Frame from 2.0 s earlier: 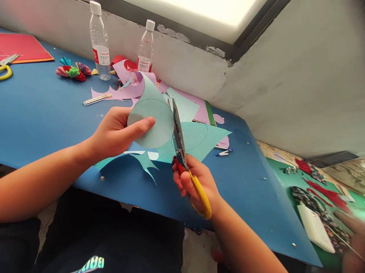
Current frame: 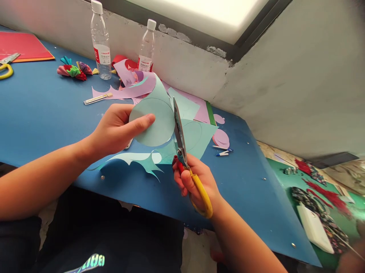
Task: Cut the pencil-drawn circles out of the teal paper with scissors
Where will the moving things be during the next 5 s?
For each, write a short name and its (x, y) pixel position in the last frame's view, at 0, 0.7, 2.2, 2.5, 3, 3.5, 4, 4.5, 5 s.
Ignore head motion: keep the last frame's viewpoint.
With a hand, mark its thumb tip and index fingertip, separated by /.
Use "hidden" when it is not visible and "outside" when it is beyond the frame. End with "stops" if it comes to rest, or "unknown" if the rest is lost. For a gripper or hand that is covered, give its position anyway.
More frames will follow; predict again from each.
left hand: (174, 126)/(134, 133) (169, 123)/(135, 131) (167, 126)/(139, 132) (167, 122)/(138, 130) (166, 117)/(136, 128) (174, 130)/(151, 134) (173, 134)/(147, 138) (171, 136)/(148, 138) (169, 134)/(149, 135)

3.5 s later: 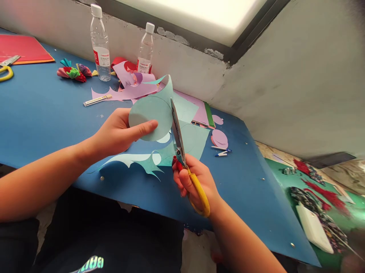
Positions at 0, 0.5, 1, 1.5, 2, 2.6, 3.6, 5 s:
left hand: (172, 131)/(149, 135) (171, 135)/(145, 139) (169, 136)/(146, 139) (167, 134)/(148, 136) (167, 132)/(144, 135) (162, 126)/(144, 130) (161, 130)/(144, 135) (161, 123)/(146, 128)

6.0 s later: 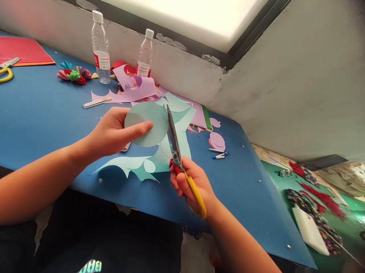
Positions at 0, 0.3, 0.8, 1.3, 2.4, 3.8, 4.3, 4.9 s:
left hand: (162, 133)/(144, 136) (160, 133)/(144, 137) (161, 131)/(143, 133) (161, 130)/(143, 134) (164, 137)/(138, 141) (163, 133)/(142, 136) (163, 135)/(139, 139) (160, 128)/(141, 136)

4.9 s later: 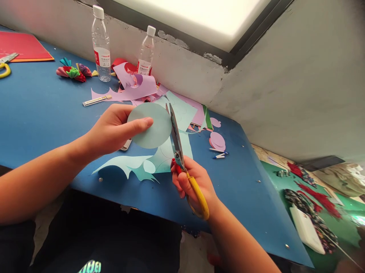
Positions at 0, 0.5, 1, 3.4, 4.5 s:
scissors with red and yellow handles: (180, 159) (179, 160) (179, 160) (195, 131) hidden
teal paper circle: (149, 125) (148, 124) (147, 122) (166, 144) (168, 132)
left hand: (163, 127)/(143, 135) (163, 127)/(143, 132) (159, 122)/(140, 129) (159, 150)/(166, 135) (163, 124)/(165, 136)
right hand: (175, 174)/(174, 176) (175, 173)/(174, 177) (175, 173)/(176, 177) (184, 125)/(188, 138) unknown

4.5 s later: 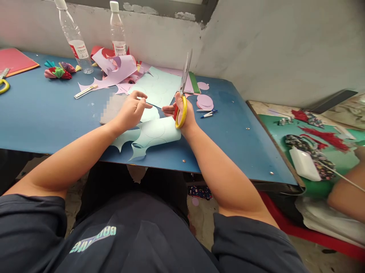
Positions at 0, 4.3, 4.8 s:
teal paper sheet with pencil circles: (156, 132) (167, 52) (145, 66)
teal paper circle: (151, 104) (146, 115) (146, 115)
left hand: (143, 97)/(150, 109) (136, 74)/(138, 76) (126, 73)/(124, 72)

